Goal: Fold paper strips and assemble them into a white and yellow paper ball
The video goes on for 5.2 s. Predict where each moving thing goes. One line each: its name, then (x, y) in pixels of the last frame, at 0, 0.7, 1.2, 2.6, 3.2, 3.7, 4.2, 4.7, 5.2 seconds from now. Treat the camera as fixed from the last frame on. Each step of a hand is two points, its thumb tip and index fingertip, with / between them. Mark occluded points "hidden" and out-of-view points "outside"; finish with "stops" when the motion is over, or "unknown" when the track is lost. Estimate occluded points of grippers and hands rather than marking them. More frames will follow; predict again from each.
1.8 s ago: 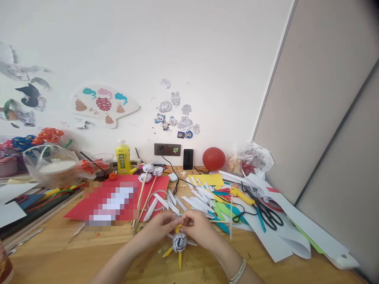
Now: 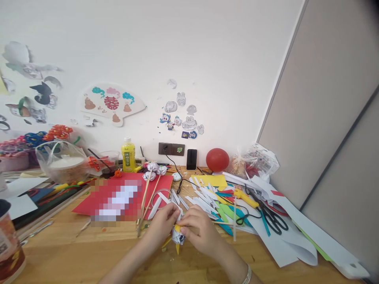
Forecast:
white and yellow paper ball with strips: (178, 234) (177, 233) (178, 223) (185, 230) (182, 232) (182, 234) (182, 232) (181, 233) (179, 233)
left hand: (181, 210)/(179, 217) (179, 207)/(176, 215) (176, 203)/(175, 209) (184, 217)/(184, 219) (184, 218)/(181, 219) (183, 220)/(182, 221) (183, 220)/(180, 222) (183, 212)/(184, 216) (182, 213)/(180, 220)
right hand: (180, 229)/(176, 227) (181, 228)/(173, 223) (188, 219)/(183, 207) (186, 214)/(187, 214) (183, 220)/(185, 215) (184, 222)/(189, 218) (184, 221)/(186, 218) (184, 221)/(183, 223) (183, 222)/(182, 222)

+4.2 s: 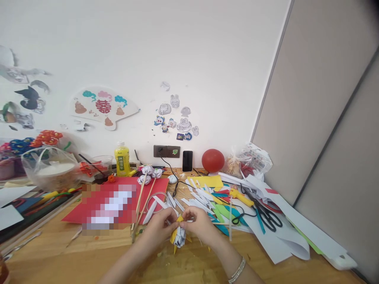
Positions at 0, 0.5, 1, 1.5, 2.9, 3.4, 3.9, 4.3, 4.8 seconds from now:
white and yellow paper ball with strips: (178, 236) (176, 237) (175, 237) (174, 234) (178, 231) (173, 242) (173, 240) (173, 238) (173, 237)
left hand: (179, 223)/(176, 226) (179, 215)/(180, 219) (178, 216)/(176, 223) (175, 213)/(174, 220) (169, 206)/(175, 215) (177, 216)/(173, 223) (176, 212)/(172, 221) (176, 211)/(171, 220) (175, 209)/(172, 219)
right hand: (180, 224)/(182, 221) (180, 224)/(179, 226) (179, 225)/(177, 225) (180, 223)/(175, 227) (182, 216)/(180, 217) (176, 229)/(171, 230) (177, 228)/(170, 228) (177, 229)/(169, 229) (176, 232)/(169, 230)

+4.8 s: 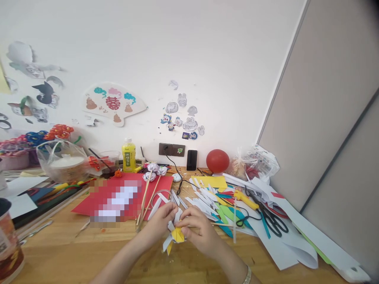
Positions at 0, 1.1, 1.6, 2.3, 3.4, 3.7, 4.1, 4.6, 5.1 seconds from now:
white and yellow paper ball with strips: (178, 234) (177, 228) (176, 227) (179, 234) (179, 230) (179, 228) (182, 225) (184, 235) (183, 236)
left hand: (181, 207)/(177, 216) (177, 202)/(174, 210) (177, 202)/(175, 210) (181, 206)/(177, 215) (180, 206)/(175, 212) (180, 206)/(175, 212) (175, 206)/(175, 212) (185, 220)/(188, 217) (183, 217)/(187, 220)
right hand: (182, 230)/(175, 228) (184, 225)/(177, 219) (186, 227)/(178, 216) (177, 239)/(174, 227) (183, 230)/(176, 219) (184, 229)/(177, 215) (196, 213)/(191, 199) (184, 222)/(183, 218) (186, 222)/(184, 219)

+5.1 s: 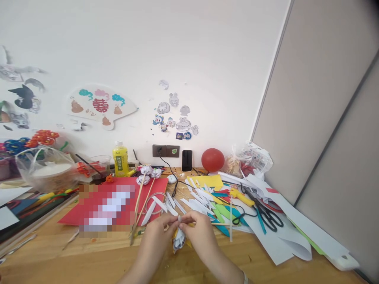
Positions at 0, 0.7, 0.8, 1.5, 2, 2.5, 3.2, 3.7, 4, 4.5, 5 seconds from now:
white and yellow paper ball with strips: (179, 239) (181, 228) (182, 226) (182, 226) (179, 247) (179, 247) (178, 249) (175, 240) (172, 237) (170, 235) (170, 233)
left hand: (178, 220)/(182, 223) (180, 220)/(180, 221) (180, 221)/(181, 215) (177, 222)/(180, 226) (181, 230)/(178, 230) (177, 233)/(172, 233) (172, 235)/(175, 235) (178, 218)/(174, 228) (174, 214)/(170, 224) (173, 212)/(167, 223) (172, 210)/(168, 222)
right hand: (182, 224)/(179, 221) (184, 219)/(183, 220) (186, 218)/(183, 220) (184, 222)/(184, 223) (179, 233)/(182, 227) (176, 234)/(181, 229) (181, 235)/(177, 236) (177, 226)/(175, 229) (175, 231)/(171, 235) (175, 233)/(167, 234) (170, 244)/(167, 223)

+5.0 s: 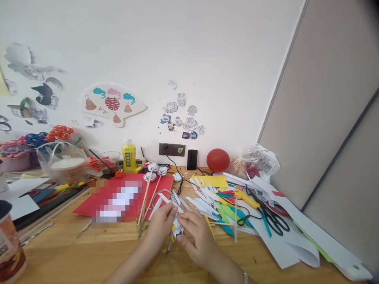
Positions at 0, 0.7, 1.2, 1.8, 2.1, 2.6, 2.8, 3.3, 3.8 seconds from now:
white and yellow paper ball with strips: (177, 229) (177, 227) (177, 220) (189, 217) (189, 220) (189, 219) (189, 219) (186, 233) (187, 236)
left hand: (178, 207)/(174, 218) (177, 210)/(176, 218) (175, 204)/(175, 213) (183, 212)/(182, 214) (183, 214)/(186, 211) (179, 222)/(187, 216) (182, 220)/(186, 215) (183, 222)/(190, 219) (186, 222)/(188, 223)
right hand: (177, 239)/(174, 219) (176, 238)/(173, 216) (183, 223)/(186, 203) (194, 206)/(191, 206) (194, 211)/(190, 208) (196, 212)/(190, 212) (197, 215)/(190, 212) (187, 219)/(186, 223) (187, 221)/(186, 222)

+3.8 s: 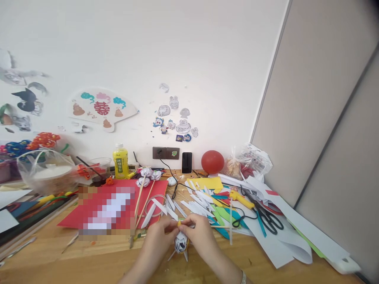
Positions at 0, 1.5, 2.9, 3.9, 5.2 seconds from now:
white and yellow paper ball with strips: (181, 242) (182, 230) (183, 250) (185, 245) (180, 244)
left hand: (180, 228)/(182, 229) (180, 224)/(182, 226) (184, 239)/(176, 236) (183, 229)/(183, 230) (182, 222)/(179, 233)
right hand: (181, 226)/(180, 228) (183, 222)/(182, 224) (180, 240)/(181, 234) (182, 234)/(183, 229) (182, 233)/(179, 234)

